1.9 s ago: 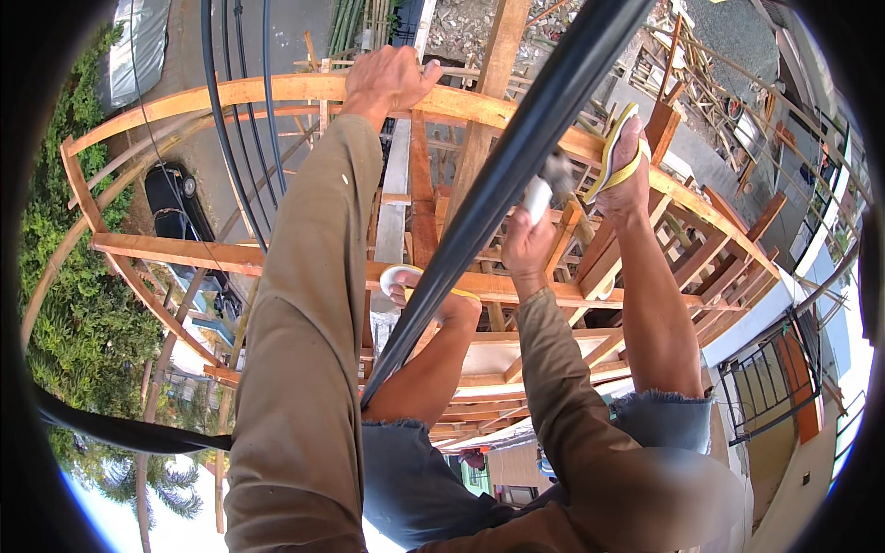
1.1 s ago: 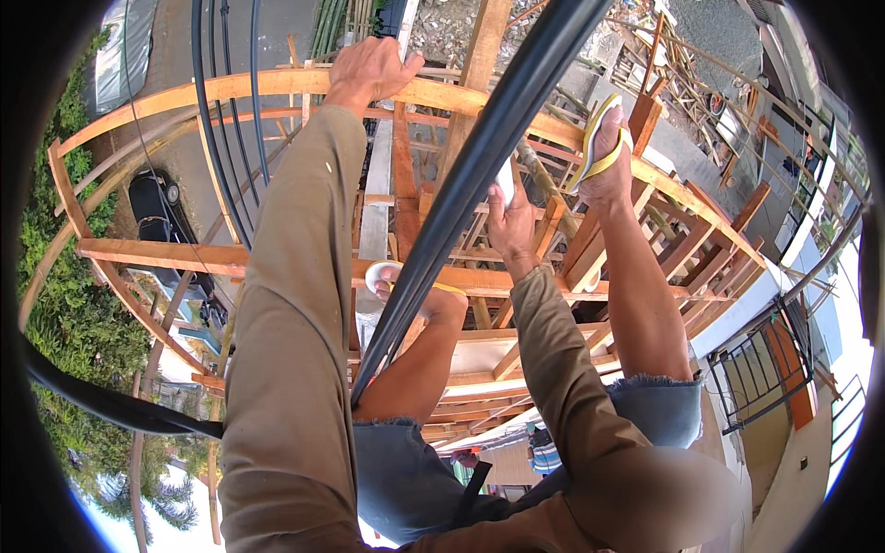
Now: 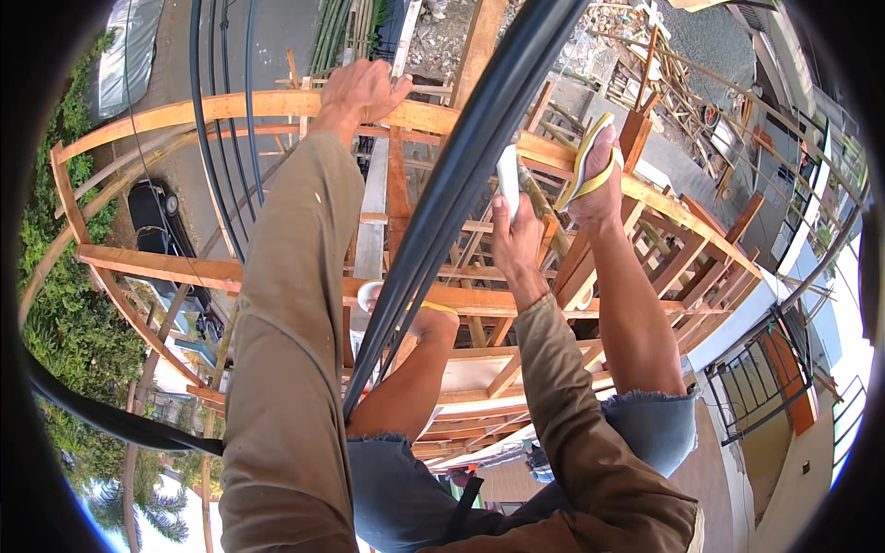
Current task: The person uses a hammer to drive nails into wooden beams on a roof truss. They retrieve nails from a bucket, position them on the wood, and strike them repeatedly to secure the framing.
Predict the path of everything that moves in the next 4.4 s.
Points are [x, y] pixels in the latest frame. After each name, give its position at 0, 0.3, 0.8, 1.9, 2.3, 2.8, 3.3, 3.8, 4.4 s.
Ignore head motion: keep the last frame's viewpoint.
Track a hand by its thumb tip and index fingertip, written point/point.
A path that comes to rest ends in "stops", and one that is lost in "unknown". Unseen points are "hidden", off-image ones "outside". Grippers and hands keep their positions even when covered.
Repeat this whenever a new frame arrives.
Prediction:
hammer with white handle: [507, 173] [523, 144] [507, 180] [505, 193] [492, 170] [576, 171] [503, 141] [588, 143] [684, 108]
bundle of black cables: [456, 187] [456, 187] [456, 187] [456, 187] [456, 187] [456, 187] [456, 187] [538, 215] [417, 366]
left hand: [407, 66]/[381, 71] [401, 60]/[374, 63] [400, 68]/[376, 71] [389, 67]/[363, 73] [392, 62]/[363, 72] [387, 64]/[358, 78] [393, 52]/[364, 65] [383, 174]/[378, 229] [399, 448]/[417, 460]
right hand: [507, 196]/[510, 203] [511, 177]/[510, 183] [504, 191]/[510, 193] [507, 207]/[510, 196] [495, 189]/[502, 189] [526, 203]/[517, 203] [497, 169]/[500, 187] [600, 101]/[556, 88] [702, 46]/[684, 70]

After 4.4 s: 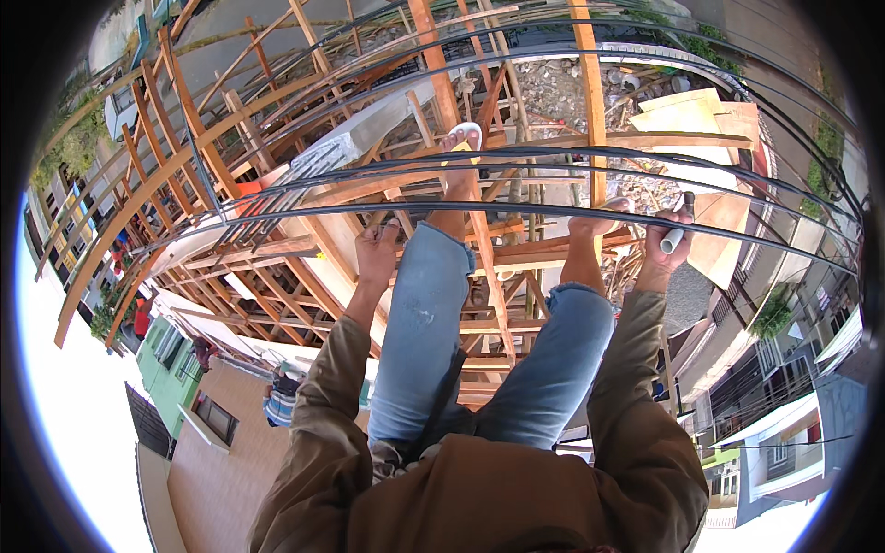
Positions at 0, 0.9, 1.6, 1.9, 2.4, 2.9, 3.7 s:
hammer with white handle: [679, 225] [719, 226] [717, 247] [706, 244] [701, 244] [714, 222] [764, 191]
bundle of black cables: [498, 187] [449, 187] [513, 203] [513, 202] [474, 202] [490, 173] [401, 165]
left hand: [391, 218]/[387, 240] [277, 225]/[293, 233] [257, 222]/[261, 228] [253, 221]/[261, 227] [250, 222]/[256, 230] [241, 219]/[242, 226] [238, 205]/[235, 207]
right hand: [697, 222]/[690, 218] [726, 229]/[723, 228] [733, 241]/[730, 242] [729, 239]/[721, 237] [723, 237]/[714, 238] [728, 218]/[727, 222] [758, 182]/[759, 181]

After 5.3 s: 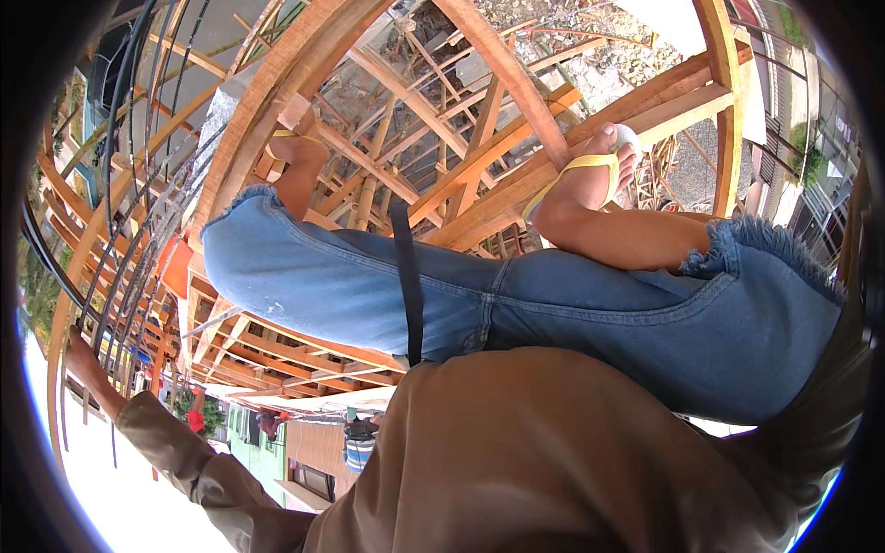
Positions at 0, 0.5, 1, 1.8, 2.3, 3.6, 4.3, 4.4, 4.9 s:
hammer with white handle: hidden hidden hidden [729, 108] [715, 23] [724, 23] [722, 38] [719, 35] [716, 44]
bundle of black cables: [111, 138] [122, 105] outside hidden hidden [82, 141] [251, 4] outside [543, 40]
left hand: [71, 322]/[75, 340] [73, 326]/[76, 338] [77, 317]/[81, 325] [77, 302]/[78, 322] [72, 325]/[82, 334] [86, 313]/[87, 319] [90, 311]/[98, 329] [94, 311]/[102, 327] [99, 316]/[102, 330]

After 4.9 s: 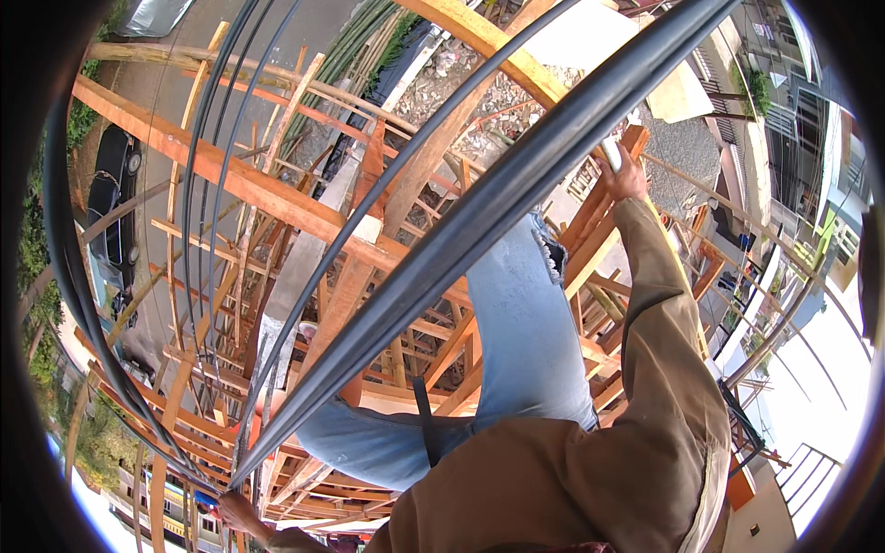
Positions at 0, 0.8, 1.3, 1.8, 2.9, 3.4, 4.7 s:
hammer with white handle: [610, 151] [603, 138] [596, 129] [595, 125] [578, 137] [576, 149] [608, 34]
bundle of black cables: [484, 214] [168, 147] hidden hidden hidden hidden hidden
left hand: [228, 491]/[231, 499] [218, 490]/[219, 498] [188, 519]/[183, 513] [388, 374]/[390, 367] [515, 21]/[505, 22] [492, 22]/[485, 24] [504, 23]/[496, 28]
right hand: [598, 159]/[613, 141] [595, 155]/[612, 137] [593, 147]/[604, 128] [590, 145]/[604, 125] [581, 157]/[590, 130] [583, 179]/[592, 142] [616, 74]/[604, 56]

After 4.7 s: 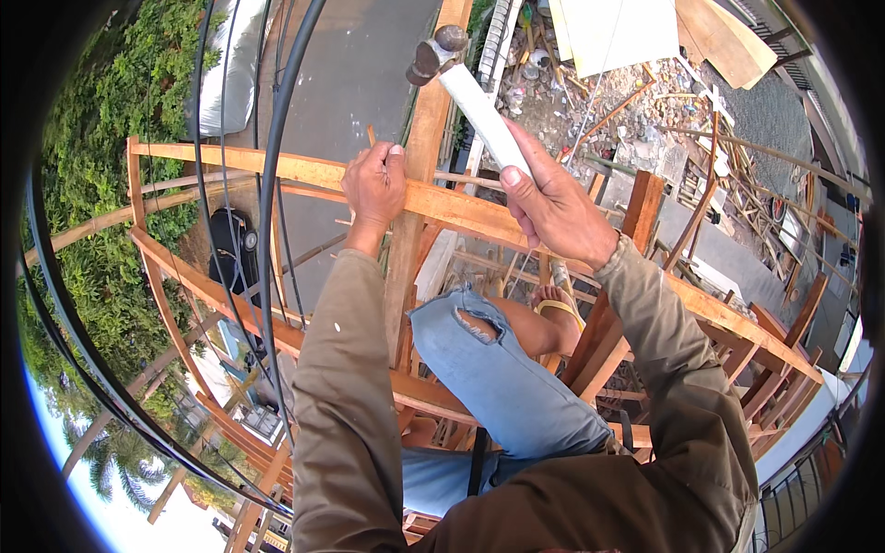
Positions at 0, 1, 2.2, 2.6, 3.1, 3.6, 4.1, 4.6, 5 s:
hammer with white handle: [477, 108] [468, 83] [452, 122] [487, 125] [451, 140] [510, 136] [557, 158] [505, 124] outside
metal nail: [386, 169] [393, 169] [396, 178] [396, 169] [414, 161] [401, 171] hidden hidden hidden
left hand: [397, 147]/[397, 154] [406, 152]/[403, 153] [406, 169]/[403, 172] [408, 157]/[406, 158] [416, 166]/[408, 172] [409, 163]/[407, 169] [350, 143]/[322, 145] [344, 147]/[344, 159] [341, 149]/[337, 166]
right hand: [500, 174]/[503, 133] [494, 137]/[495, 95] [492, 158]/[489, 111] [510, 180]/[510, 137] [489, 172]/[487, 129] [523, 195]/[530, 165] [539, 207]/[563, 177] [512, 188]/[521, 146] [544, 42]/[530, 13]

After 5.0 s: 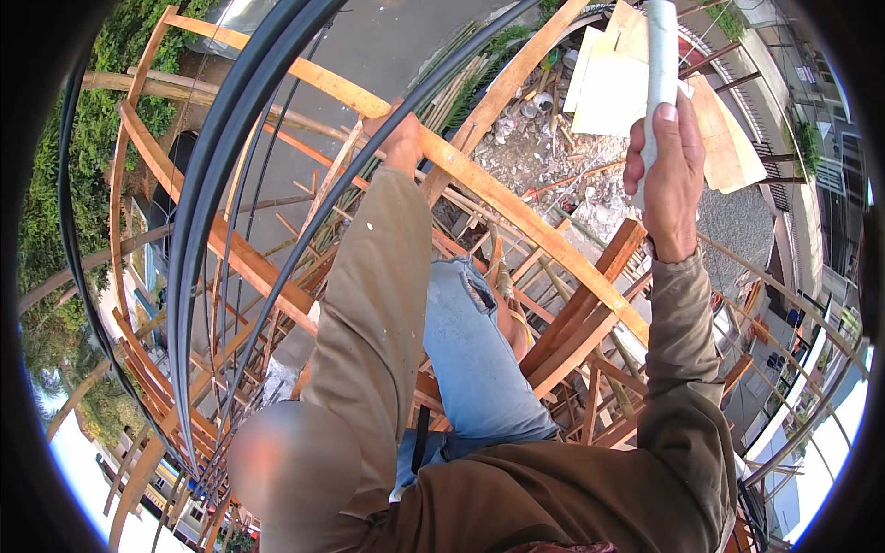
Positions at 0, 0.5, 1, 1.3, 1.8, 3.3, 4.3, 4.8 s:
hammer with white handle: [661, 66] [526, 136] [554, 138] [585, 89] [554, 117] [568, 103] [510, 155] [580, 126]
right hand: [655, 111]/[643, 87] [539, 174]/[542, 159] [556, 159]/[559, 161] [602, 139]/[592, 138] [548, 162]/[553, 169] [591, 149]/[578, 150] [529, 187]/[534, 195] [585, 166]/[581, 175]

